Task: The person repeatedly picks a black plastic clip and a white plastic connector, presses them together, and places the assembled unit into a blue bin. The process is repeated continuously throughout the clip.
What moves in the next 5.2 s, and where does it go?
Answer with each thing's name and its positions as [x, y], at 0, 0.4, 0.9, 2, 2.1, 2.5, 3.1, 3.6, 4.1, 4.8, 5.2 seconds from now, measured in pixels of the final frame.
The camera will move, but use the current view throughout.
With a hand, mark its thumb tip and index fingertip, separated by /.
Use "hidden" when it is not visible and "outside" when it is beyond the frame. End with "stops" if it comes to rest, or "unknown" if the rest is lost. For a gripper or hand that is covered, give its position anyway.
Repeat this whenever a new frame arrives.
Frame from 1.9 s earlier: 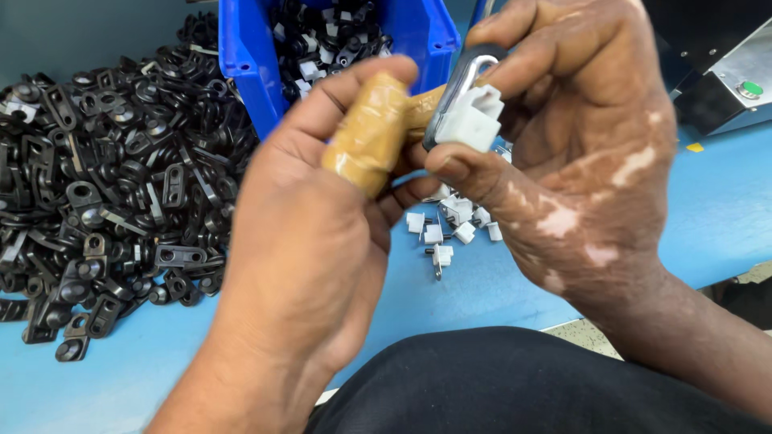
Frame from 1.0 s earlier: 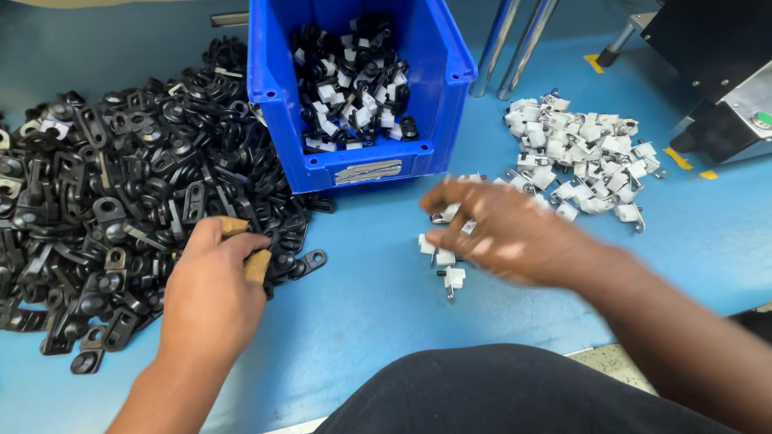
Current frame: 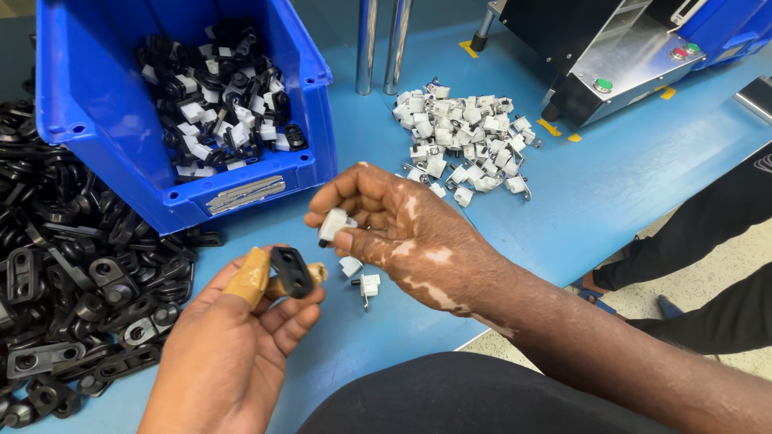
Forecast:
black plastic clip: [292, 271] [297, 261] [228, 294] [238, 271] [241, 281] [255, 246] [275, 233] [255, 171] [245, 247] [277, 220] [275, 226]
white plastic connector: [335, 224] [318, 234] [226, 293] [139, 288] [172, 276] [195, 268] [235, 253] [253, 214] [215, 282] [239, 304] [237, 302]
left hand: [252, 253]/[284, 254] [255, 265]/[275, 244] [201, 280]/[238, 282] [209, 229]/[218, 210] [221, 217]/[226, 214] [237, 236]/[223, 214] [255, 205]/[258, 179] [223, 231]/[205, 162] [229, 196]/[195, 142] [248, 228]/[243, 185] [235, 243]/[229, 188]
right hand: [331, 243]/[320, 214] [320, 246]/[309, 220] [255, 296]/[249, 261] [230, 279]/[234, 194] [241, 275]/[252, 202] [253, 258]/[280, 176] [270, 232]/[314, 162] [267, 201]/[275, 156] [248, 273]/[276, 205] [254, 320]/[302, 216] [250, 318]/[302, 171]

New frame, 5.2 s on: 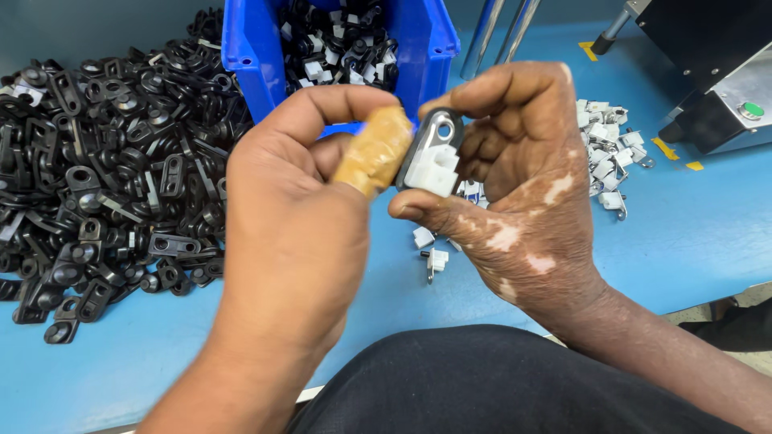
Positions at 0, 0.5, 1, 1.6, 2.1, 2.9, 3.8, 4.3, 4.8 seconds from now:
black plastic clip: [428, 142] [417, 140] [411, 142] hidden hidden hidden hidden hidden hidden
white plastic connector: [433, 170] [421, 172] [416, 171] hidden hidden hidden hidden hidden hidden
black plastic clip: hidden hidden hidden [285, 226] [337, 211] [389, 204] [434, 186] [414, 176] [426, 177]
white plastic connector: [438, 260] [438, 260] [438, 260] [438, 260] [422, 256] [396, 189] hidden hidden hidden
left hand: [389, 151]/[393, 103] [386, 94]/[379, 68] [362, 99]/[382, 68] [288, 240]/[284, 214] [346, 228]/[338, 196] [377, 182]/[382, 187] [407, 172]/[408, 145] [387, 165]/[390, 142] [410, 163]/[407, 130]
right hand: [398, 213]/[465, 95] [399, 212]/[471, 83] [391, 213]/[447, 93] [446, 198]/[444, 169] [429, 269]/[430, 255] [413, 213]/[413, 172] [434, 155]/[429, 120] [420, 167]/[432, 106] [433, 157]/[462, 116]

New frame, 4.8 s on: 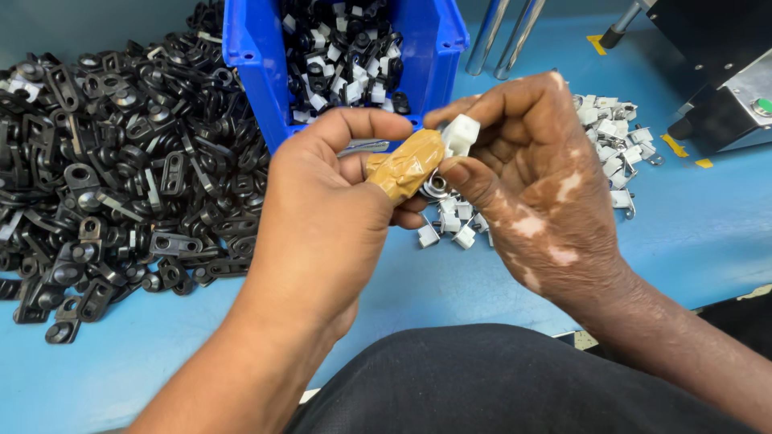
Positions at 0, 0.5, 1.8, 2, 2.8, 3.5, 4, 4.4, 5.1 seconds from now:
black plastic clip: [437, 178] [461, 136] [385, 177] [386, 144] [426, 118] [405, 135] [412, 147] [386, 162] [391, 169]
white plastic connector: [460, 135] hidden [388, 184] [384, 170] [406, 161] [404, 156] [399, 177] [386, 187] [396, 199]
left hand: [420, 164]/[417, 130] [416, 122]/[427, 104] [378, 157]/[374, 102] [361, 124]/[361, 109] [398, 160]/[391, 119] [354, 119]/[376, 109] [387, 153]/[378, 116] [376, 109]/[373, 92] [358, 145]/[383, 142]
right hand: [446, 159]/[476, 116] [486, 154]/[510, 106] [383, 203]/[412, 146] [386, 202]/[409, 144] [387, 199]/[435, 125] [389, 190]/[439, 109] [374, 216]/[422, 81] [370, 230]/[410, 89] [381, 225]/[406, 105]

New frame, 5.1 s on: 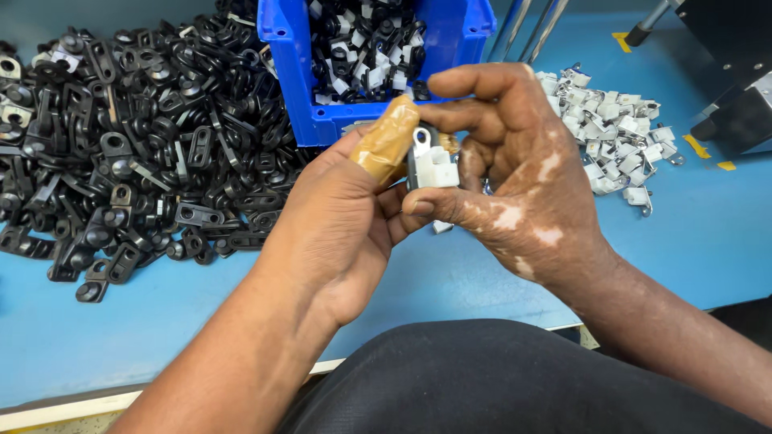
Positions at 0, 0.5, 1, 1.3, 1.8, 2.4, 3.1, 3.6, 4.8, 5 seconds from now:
black plastic clip: [421, 151] [409, 166] [461, 274] outside hidden hidden hidden hidden hidden hidden
white plastic connector: [435, 170] [392, 170] [450, 285] outside hidden hidden hidden hidden hidden hidden
black plastic clip: hidden hidden hidden [329, 207] [348, 208] [390, 207] [359, 174] [354, 158] [313, 169] [318, 174]
white plastic connector: hidden hidden hidden hidden [457, 186] [457, 158] [458, 179] [457, 186] stops
left hand: [390, 125]/[413, 125] [351, 127]/[418, 146] [358, 230]/[355, 217] [325, 236]/[335, 214] [342, 226]/[338, 207] [388, 224]/[396, 192] [333, 157]/[359, 159] [322, 132]/[353, 141] [191, 146]/[312, 113] [197, 146]/[319, 116]
right hand: [410, 204]/[440, 86] [463, 162]/[428, 107] [462, 262]/[447, 245] [481, 124]/[477, 103] [459, 194]/[463, 185] [474, 154]/[459, 148] [469, 180]/[453, 169] [468, 186]/[452, 174] [462, 190]/[449, 175] [462, 190]/[447, 177]

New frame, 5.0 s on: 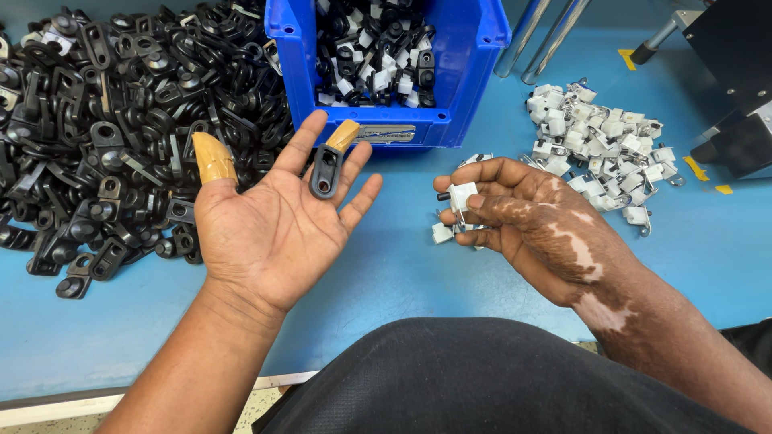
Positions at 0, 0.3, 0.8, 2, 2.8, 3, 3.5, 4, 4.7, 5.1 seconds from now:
black plastic clip: [326, 172] [314, 203] [303, 209] [325, 188] [317, 193] [328, 201] [350, 216] [374, 213] [347, 203] [335, 197]
white plastic connector: [463, 195] [463, 196] [460, 199] [464, 199] [458, 203] [465, 204] [466, 194] [458, 195] [454, 191] [415, 170]
left hand: [202, 136]/[330, 112] [214, 150]/[314, 130] [201, 150]/[294, 139] [198, 149]/[335, 128] [322, 115]/[362, 141] [357, 206]/[378, 210] [352, 227]/[355, 202] [354, 205]/[374, 194] [339, 187]/[349, 180] [308, 184]/[328, 187]
right hand: [473, 197]/[458, 182] [472, 199]/[457, 184] [468, 199]/[456, 186] [476, 201]/[461, 186] [466, 202]/[453, 190] [471, 206]/[460, 190] [473, 199]/[461, 186] [467, 202]/[459, 181] [462, 207]/[457, 181] [422, 187]/[419, 160]

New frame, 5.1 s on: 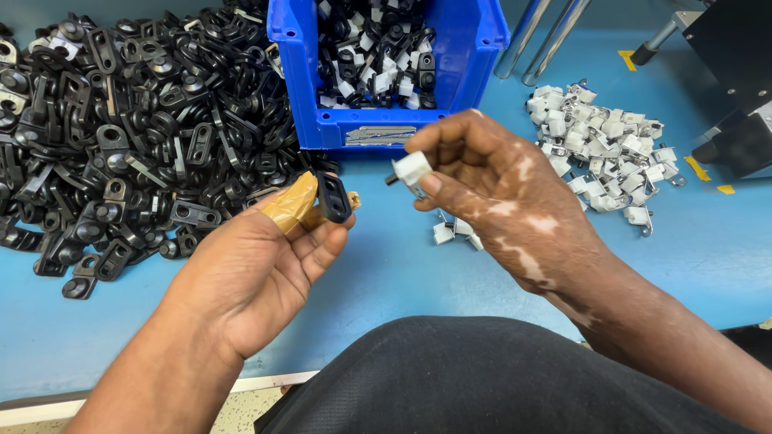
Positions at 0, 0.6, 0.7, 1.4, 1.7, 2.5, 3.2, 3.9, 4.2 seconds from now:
black plastic clip: [333, 197] [256, 168] [247, 168] [264, 172] [263, 171] [280, 172] [321, 173] [327, 165] [331, 164]
white plastic connector: [411, 169] [327, 144] [324, 141] [303, 154] [303, 171] [307, 161] [319, 136] [322, 128] [326, 122]
left hand: [307, 183]/[326, 187] [243, 155]/[277, 172] [229, 150]/[271, 171] [255, 173]/[280, 185] [265, 175]/[279, 190] [263, 156]/[297, 169] [283, 157]/[292, 135] [311, 170]/[295, 126] [300, 166]/[290, 117]
right hand: [418, 186]/[416, 159] [335, 161]/[329, 134] [334, 158]/[326, 127] [319, 163]/[301, 133] [318, 180]/[297, 156] [322, 172]/[304, 140] [323, 150]/[317, 123] [331, 142]/[328, 119] [333, 146]/[328, 105]

